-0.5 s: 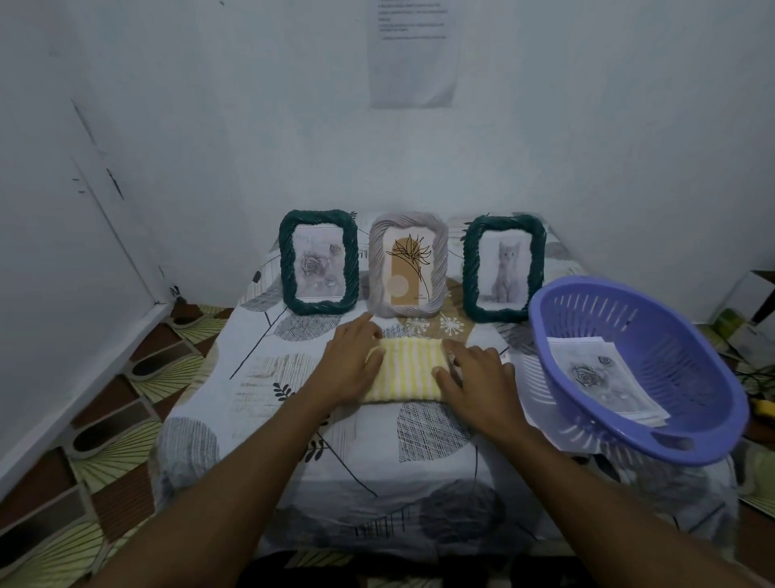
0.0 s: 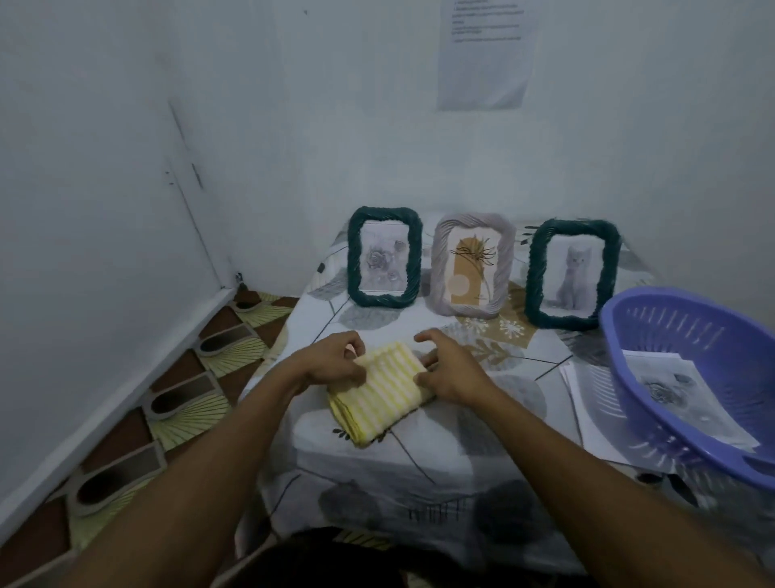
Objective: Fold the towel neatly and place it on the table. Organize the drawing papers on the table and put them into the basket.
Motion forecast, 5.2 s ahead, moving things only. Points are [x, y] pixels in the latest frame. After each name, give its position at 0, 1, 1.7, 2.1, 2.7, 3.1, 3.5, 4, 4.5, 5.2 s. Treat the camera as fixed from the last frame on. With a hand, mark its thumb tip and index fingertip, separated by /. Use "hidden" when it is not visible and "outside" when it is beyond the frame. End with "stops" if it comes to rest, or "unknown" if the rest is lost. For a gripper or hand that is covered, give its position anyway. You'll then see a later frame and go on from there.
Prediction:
yellow striped towel: [379, 390] [337, 372] [331, 370] stops
stack of white drawing papers: [604, 412] [604, 412] [604, 412] [630, 416] [561, 378] [523, 363] [514, 361] [511, 357] [515, 354] [527, 358]
purple plastic basket: [702, 382] [702, 382] [735, 380] [768, 386] [743, 383] stops
left hand: [368, 373]/[364, 359] [323, 358]/[323, 343] [572, 416]/[564, 397] [630, 410]/[587, 356] [559, 385]/[521, 309] [514, 368]/[508, 320] [497, 357]/[496, 318] [497, 355]/[499, 350] [500, 349]/[515, 339] [497, 341]/[506, 339]
right hand: [416, 379]/[415, 340] [353, 365]/[360, 347] [672, 410]/[645, 372] [713, 417]/[684, 375] [676, 412]/[647, 369] [566, 368]/[569, 334] [549, 368]/[534, 346] [529, 360]/[515, 349] [547, 349]/[550, 333] [558, 349]/[535, 348]

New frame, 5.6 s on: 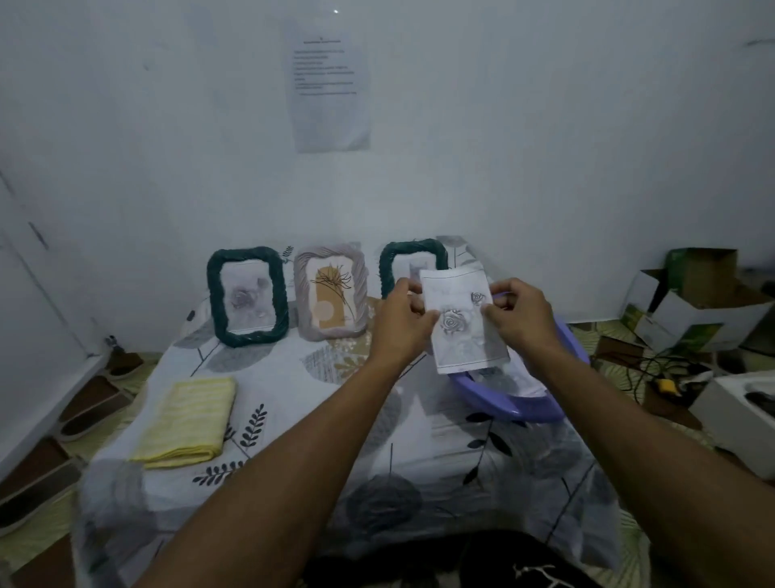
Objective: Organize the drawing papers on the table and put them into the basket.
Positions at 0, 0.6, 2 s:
stack of white drawing papers: [463, 319] [505, 364] [492, 371]
purple plastic basket: [523, 373] [523, 373] [505, 354]
left hand: [436, 311]/[425, 295] [466, 342]/[471, 331] [449, 331]/[438, 312]
right hand: [482, 307]/[484, 295] [511, 345]/[508, 334] [520, 347]/[528, 327]

